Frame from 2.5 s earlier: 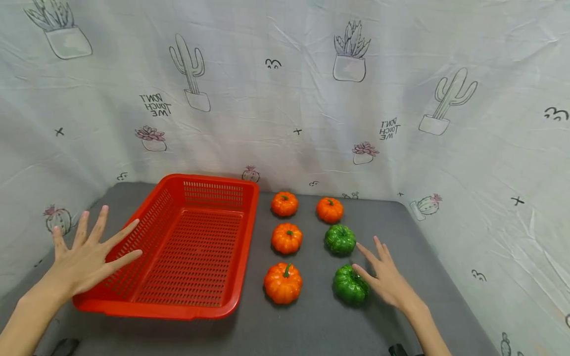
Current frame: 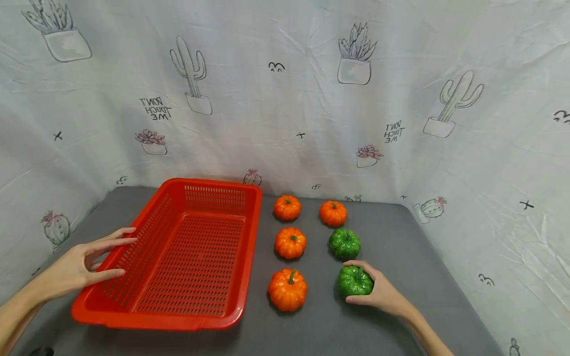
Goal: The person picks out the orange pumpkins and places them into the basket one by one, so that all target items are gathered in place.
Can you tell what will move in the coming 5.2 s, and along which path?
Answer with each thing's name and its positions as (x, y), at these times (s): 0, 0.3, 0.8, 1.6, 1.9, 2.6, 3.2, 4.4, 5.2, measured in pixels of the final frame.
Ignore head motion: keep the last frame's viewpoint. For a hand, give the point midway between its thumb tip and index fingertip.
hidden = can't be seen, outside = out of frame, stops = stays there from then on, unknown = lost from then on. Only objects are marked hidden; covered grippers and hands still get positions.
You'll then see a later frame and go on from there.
right hand: (344, 283) (341, 288) (340, 287) (331, 280) (323, 279) (302, 284) (304, 284) (283, 287) (284, 284)

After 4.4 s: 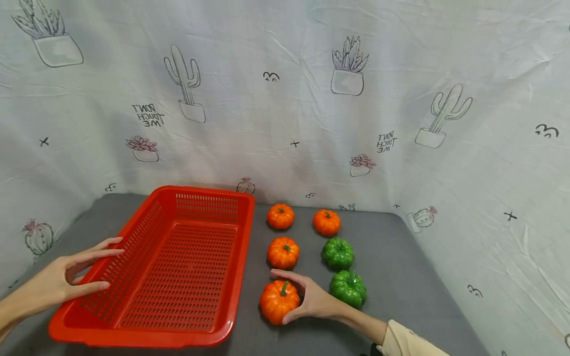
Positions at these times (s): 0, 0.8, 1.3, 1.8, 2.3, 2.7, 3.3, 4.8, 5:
orange pumpkin with long green stem: (279, 302) (286, 298) (293, 285) (303, 252) (301, 251) (296, 246) (291, 245) (270, 236) (270, 238)
left hand: (109, 267) (108, 270) (105, 271) (102, 272) (92, 279) (90, 284) (95, 291) stops
right hand: (274, 298) (276, 296) (284, 281) (295, 247) (293, 245) (288, 240) (285, 238) (260, 229) (260, 231)

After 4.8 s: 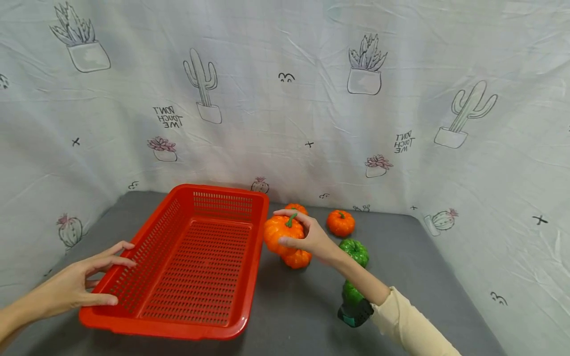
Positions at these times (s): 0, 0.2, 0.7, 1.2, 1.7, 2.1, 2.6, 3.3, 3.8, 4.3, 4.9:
orange pumpkin with long green stem: (282, 234) (283, 237) (267, 234) (252, 226) (250, 226) (243, 224) (224, 208) (205, 196) (202, 196) (196, 206) (192, 211)
left hand: (121, 283) (123, 281) (121, 283) (120, 287) (120, 288) (119, 289) (118, 287) (119, 287) (114, 286) (108, 285) (108, 286)
right hand: (273, 227) (273, 230) (258, 227) (241, 219) (237, 220) (232, 218) (212, 202) (191, 190) (189, 191) (183, 200) (179, 206)

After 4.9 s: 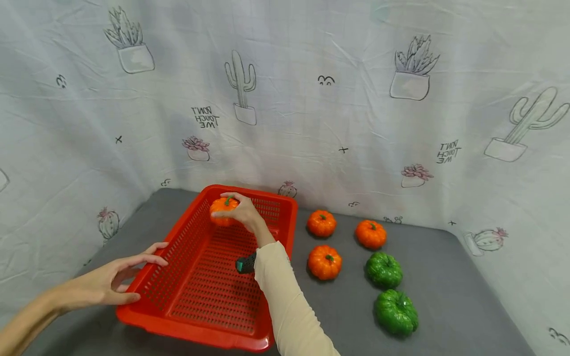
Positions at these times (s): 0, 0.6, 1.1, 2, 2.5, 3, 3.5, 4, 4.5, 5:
orange pumpkin with long green stem: (224, 212) (221, 221) (222, 222) (222, 226) stops
right hand: (212, 206) (207, 218) (215, 214) (212, 221) (216, 222) (216, 222) (222, 205) (262, 169) (318, 207) (337, 254)

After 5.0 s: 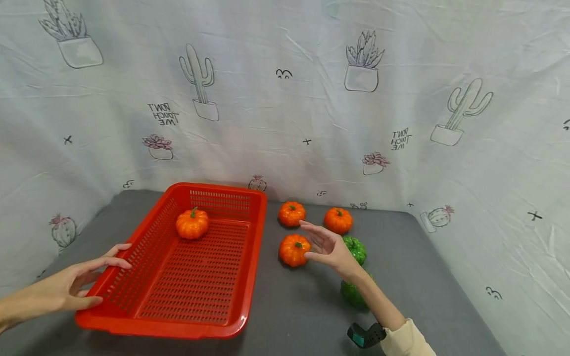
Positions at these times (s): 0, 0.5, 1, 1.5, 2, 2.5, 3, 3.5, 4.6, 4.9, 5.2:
orange pumpkin with short stem: (294, 250) (294, 250) (294, 250) (294, 250) (298, 251) (312, 246) (312, 247) (302, 234) (261, 203) (254, 199) (249, 199)
right hand: (302, 242) (300, 243) (294, 244) (287, 255) (290, 251) (300, 243) (300, 241) (290, 226) (250, 197) (245, 194) (239, 195)

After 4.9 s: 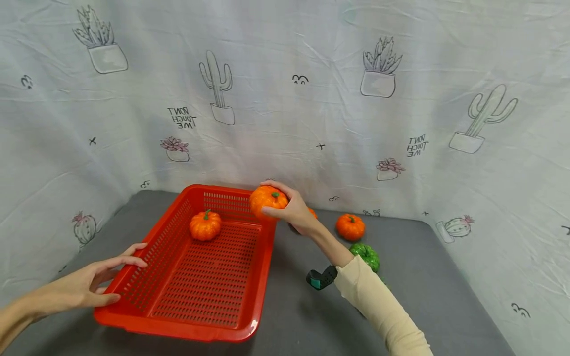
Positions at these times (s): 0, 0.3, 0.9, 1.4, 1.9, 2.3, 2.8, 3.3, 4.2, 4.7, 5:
orange pumpkin with short stem: (268, 203) (263, 202) (239, 213) (237, 217) (239, 220) (235, 221) (235, 228) (239, 232) stops
right hand: (258, 197) (252, 198) (229, 211) (227, 217) (230, 221) (226, 223) (226, 230) (232, 236) stops

